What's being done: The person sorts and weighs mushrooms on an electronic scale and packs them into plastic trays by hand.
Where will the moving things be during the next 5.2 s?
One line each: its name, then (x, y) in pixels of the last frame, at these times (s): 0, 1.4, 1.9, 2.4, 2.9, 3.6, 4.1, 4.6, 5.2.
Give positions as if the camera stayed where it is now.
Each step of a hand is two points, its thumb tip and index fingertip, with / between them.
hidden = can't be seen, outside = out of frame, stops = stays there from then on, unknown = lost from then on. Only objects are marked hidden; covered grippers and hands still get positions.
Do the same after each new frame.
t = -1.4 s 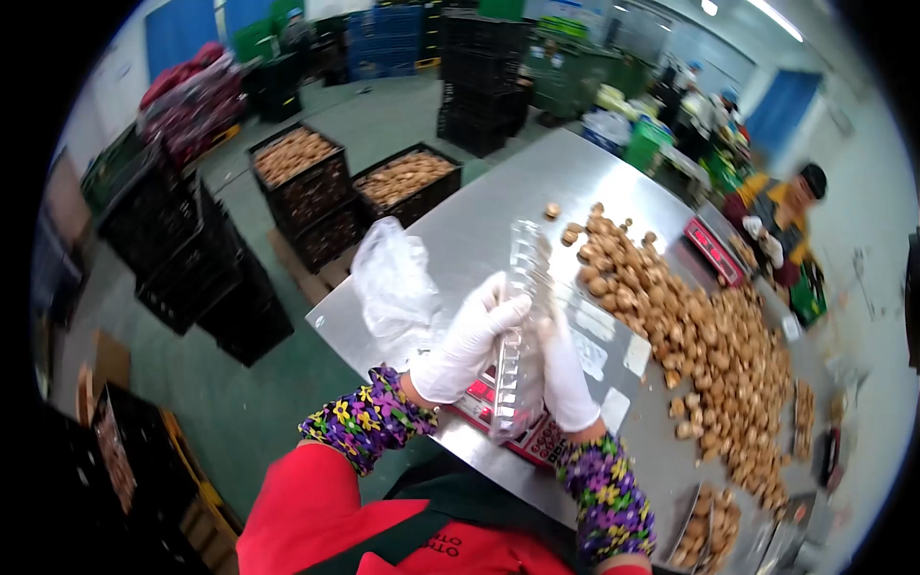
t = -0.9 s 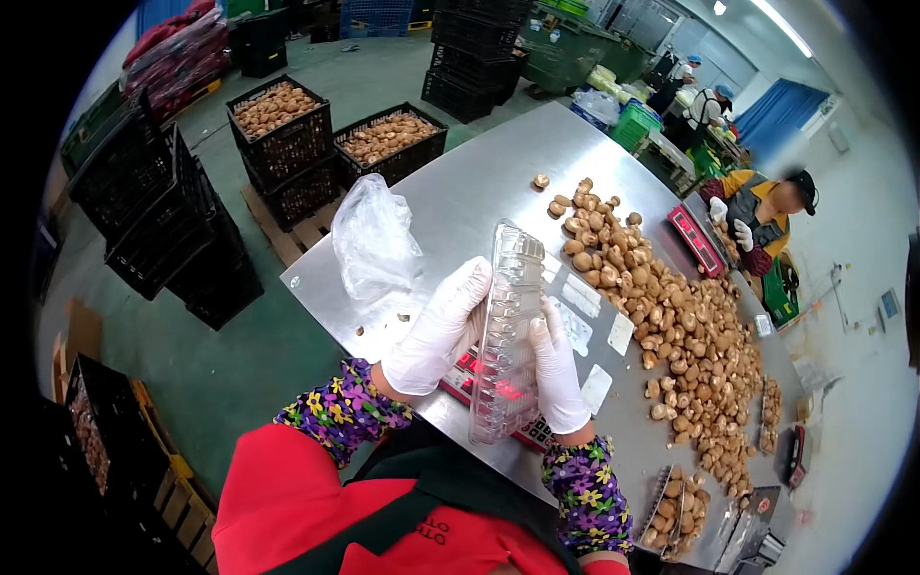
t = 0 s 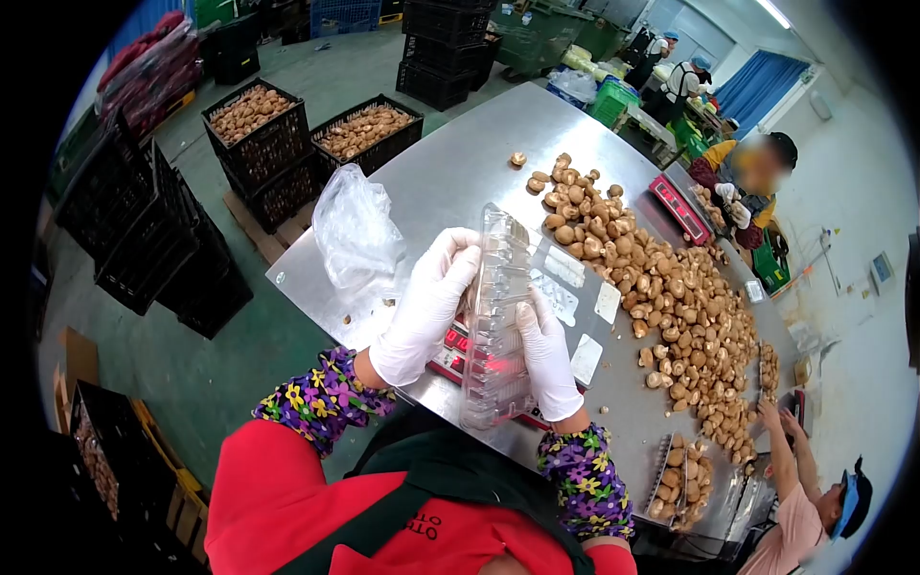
clear plastic tray: (489, 316) (485, 134) (429, 204) stops
clear plastic tray: (497, 316) (542, 311) (549, 308) (543, 311) (545, 311) (604, 288) (570, 317) (493, 124) (477, 222)
clear plastic tray: (503, 316) (542, 314) (549, 310) (543, 313) (545, 313) (606, 292) (578, 321) (614, 271) (543, 334)
left hand: (475, 248)/(482, 252) (486, 168)/(477, 171) (472, 216)/(460, 209) (522, 314)/(520, 303) (521, 334)/(517, 330) (573, 321)/(566, 318) (597, 362)/(587, 359) (482, 194)/(468, 189) (533, 204)/(526, 196)
right hand: (516, 303)/(518, 281) (538, 340)/(538, 332) (544, 322)/(551, 324) (540, 325)/(555, 328) (539, 348)/(552, 346) (620, 348)/(654, 333) (626, 352)/(598, 340) (630, 353)/(634, 339) (637, 389)/(638, 384)

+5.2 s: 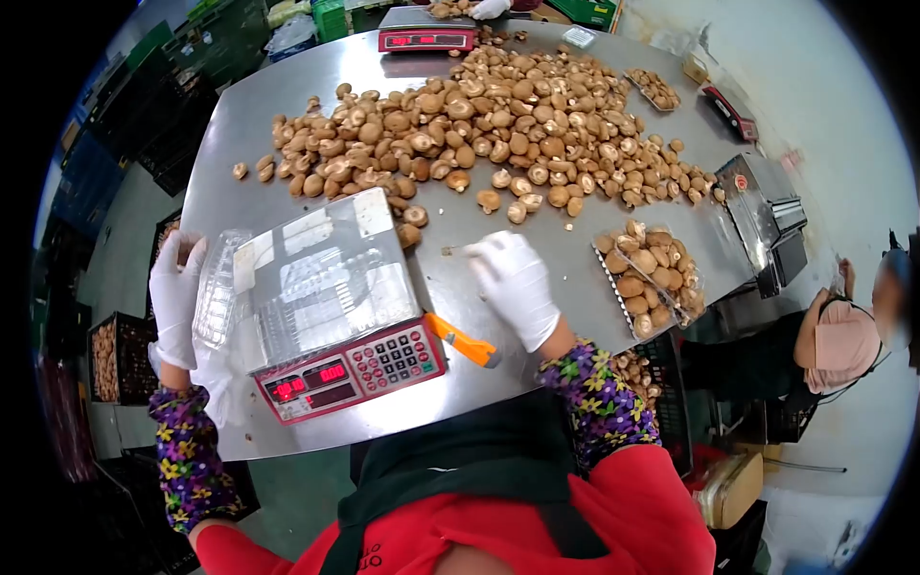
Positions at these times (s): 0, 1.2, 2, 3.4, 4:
left hand: (208, 244)/(202, 243) (506, 139)/(518, 112) (469, 138)/(471, 127) (492, 201)/(495, 188) (493, 216)/(498, 200)
right hand: (475, 263)/(471, 257) (515, 136)/(525, 116) (491, 138)/(499, 126) (524, 237)/(526, 226) (517, 197)/(520, 174)

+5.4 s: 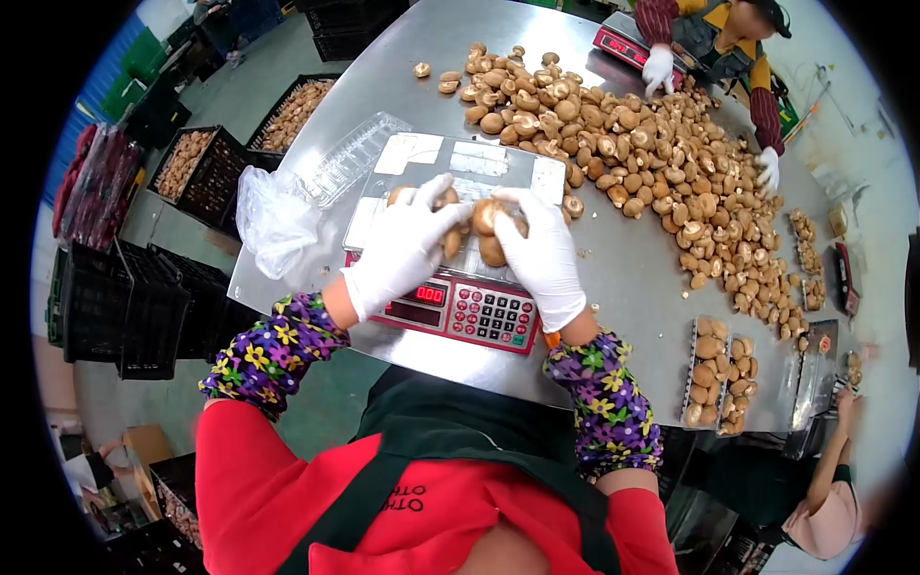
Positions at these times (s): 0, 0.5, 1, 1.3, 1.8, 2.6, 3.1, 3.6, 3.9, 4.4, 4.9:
large round brown mushroom: (506, 223) (514, 267) (511, 253) (520, 244) stops
brown mushroom: hidden hidden hidden hidden hidden hidden hidden (698, 265) (639, 240) (414, 176) (369, 208)
left hand: (432, 236)/(463, 204) (432, 231)/(465, 205) (452, 242)/(471, 211) (442, 187)/(446, 137) (386, 190)/(392, 163) (363, 220)/(362, 199) (262, 239)/(266, 225) (294, 222)/(300, 207) (317, 220)/(322, 206) (400, 245)/(359, 186) (382, 249)/(347, 195)
right hand: (502, 217)/(504, 194) (536, 253)/(561, 214) (514, 260)/(527, 242) (531, 239)/(541, 221) (556, 188)/(554, 160) (478, 214)/(472, 181) (624, 334)/(619, 324) (690, 265)/(694, 263) (690, 229)/(699, 226) (431, 187)/(406, 153) (444, 201)/(426, 163)

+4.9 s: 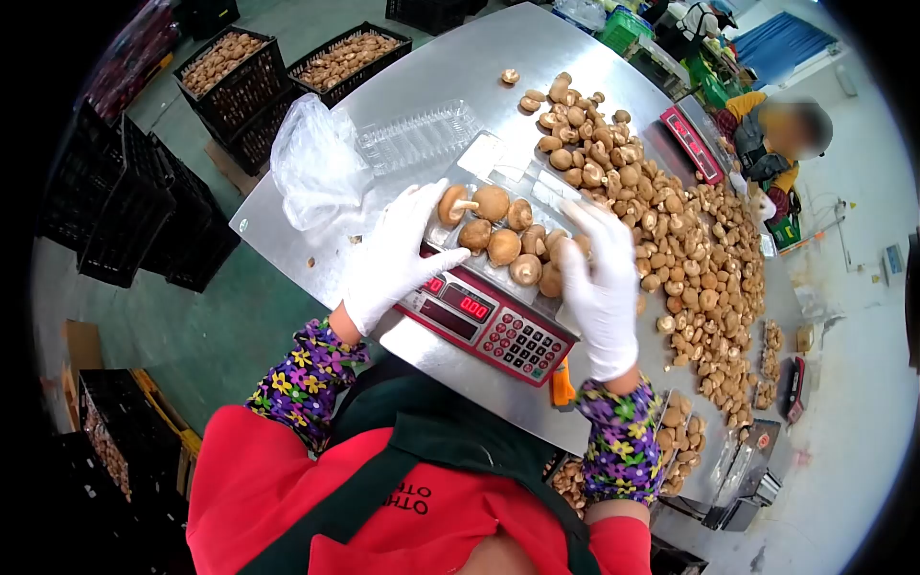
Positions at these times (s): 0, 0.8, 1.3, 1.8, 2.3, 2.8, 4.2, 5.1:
clear plastic tray: (417, 138) (417, 138) (417, 138) (417, 138) (417, 138) hidden (436, 124) (539, 251)
clear plastic tray: (510, 241) (524, 248) (524, 248) (526, 251) (621, 364) (629, 424) (676, 448) (676, 448)
large round brown mushroom: (580, 293) (580, 293) (580, 293) (585, 298) (642, 422) (614, 464) (660, 482) (660, 482)
round brown mushroom: (551, 280) (551, 280) (551, 280) (556, 285) (630, 402) (619, 446) hidden hidden
brown mushroom: (454, 204) (468, 210) (468, 210) (464, 215) (599, 310) (650, 387) hidden hidden
speckled brown mushroom: hidden (636, 305) (636, 305) (636, 305) (636, 305) (636, 305) (633, 304) (546, 264)
left hand: (458, 252)/(445, 184) (470, 217)/(482, 184) (353, 160)/(360, 155) (448, 208)/(451, 207) (583, 287)/(583, 285) (646, 368)/(645, 367) (428, 123)/(425, 120) (515, 277)/(528, 262)
right hand: (567, 245)/(571, 207) (652, 368)/(651, 358) (640, 351)/(636, 338) (592, 316)/(587, 313) (638, 435)/(635, 433) (606, 476)/(606, 475) (619, 312)/(646, 294) (544, 279)/(557, 244)

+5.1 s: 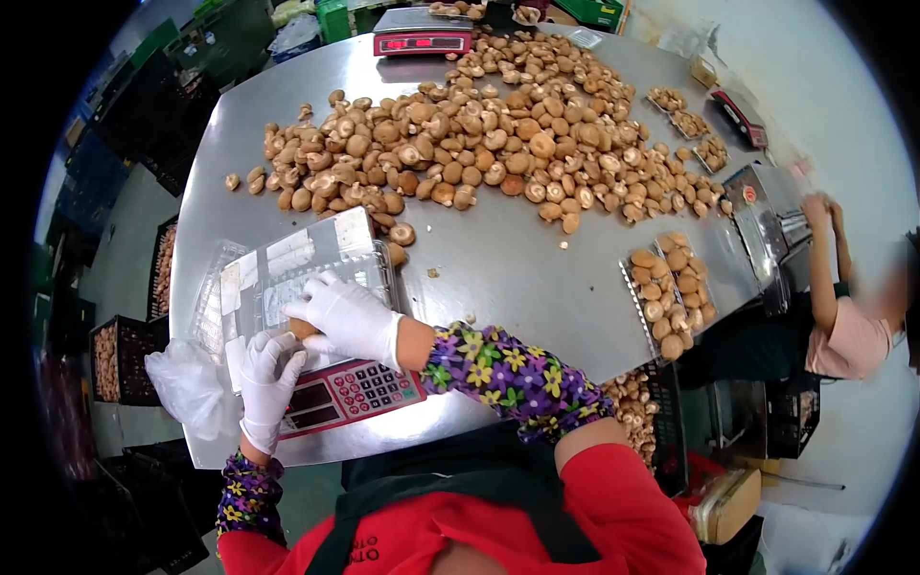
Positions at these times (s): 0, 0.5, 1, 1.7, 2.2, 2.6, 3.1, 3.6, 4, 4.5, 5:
long-stemmed brown mushroom: hidden hidden (497, 131) (487, 158) (358, 272) (366, 312) stops
short-stemmed brown mushroom: hidden hidden hidden (470, 134) (332, 261) (327, 290) stops
oval brown mushroom: hidden hidden hidden hidden (258, 284) (278, 337) (280, 346) stops
small brown mushroom: hidden hidden hidden hidden (277, 261) (281, 296) (292, 298) stops
brown mushroom: hidden hidden hidden hidden hidden hidden hidden (270, 168) (266, 217) (268, 305) (275, 317)
brown mushroom: hidden hidden hidden hidden hidden hidden hidden hidden hidden (248, 305) (226, 313)
round brown mushroom: hidden hidden hidden hidden hidden hidden hidden (381, 133) (344, 183) (280, 297) (294, 315)
left hand: (300, 358)/(290, 343) (358, 148)/(359, 138) (422, 109)/(428, 96) (434, 137)/(430, 125) (271, 254)/(280, 225) (262, 287)/(257, 260) (336, 179)/(326, 182) (268, 137)/(275, 145) (303, 138)/(299, 134) (252, 298)/(256, 283) (204, 310)/(208, 297)
right hand: (307, 343)/(288, 310) (448, 122)/(459, 110) (491, 106)/(481, 104) (478, 121)/(469, 123) (335, 263)/(307, 231) (326, 260)/(316, 239) (350, 120)/(349, 108) (376, 96)/(372, 95) (362, 149)/(357, 134) (287, 302)/(260, 280) (331, 214)/(314, 226)

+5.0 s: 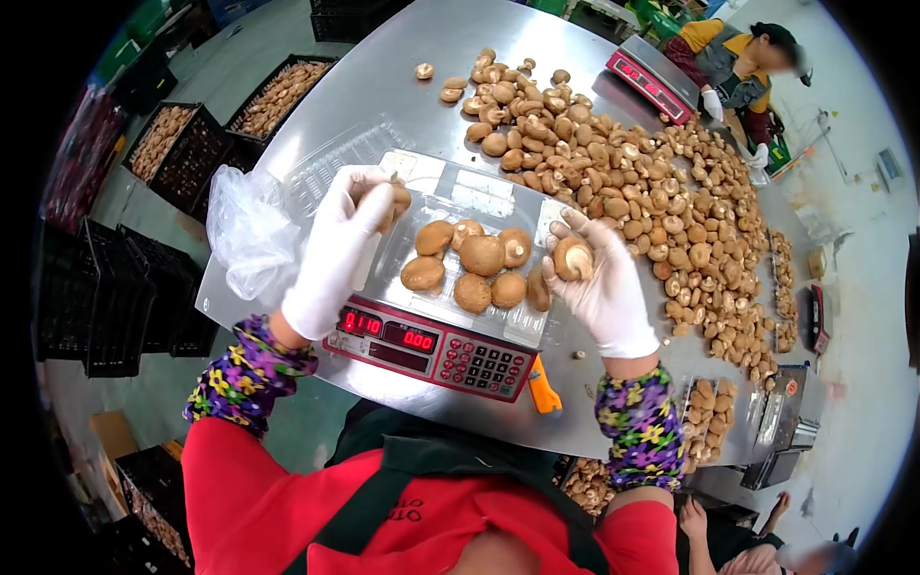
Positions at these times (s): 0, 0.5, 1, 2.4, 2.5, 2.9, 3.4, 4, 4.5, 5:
clear plastic tray: (471, 264) (471, 264) (477, 285) (487, 281) stops
brown mushroom: (391, 203) (405, 222) (420, 241) stops
pale-stemmed mushroom: (572, 259) (552, 273) (568, 293) stops
large brown mushroom: hidden hidden hidden (558, 291) (601, 342) hidden hidden hidden hidden hidden
left hand: (386, 188)/(393, 177) (440, 217)/(446, 178) (493, 157)/(501, 133) (478, 287)/(500, 254) (487, 319)/(507, 282) (475, 118)/(480, 108) (510, 143)/(510, 126) (410, 286)/(424, 239) (215, 267)/(226, 245) (335, 241)/(337, 219)
right hand: (599, 221)/(568, 212) (545, 280)/(558, 234) (569, 282)/(567, 244) (555, 311)/(569, 284) (602, 355)/(612, 333) (616, 500)/(629, 493) (636, 431)/(640, 417) (623, 421)/(623, 407) (622, 436)/(620, 426) (608, 376)/(598, 365)

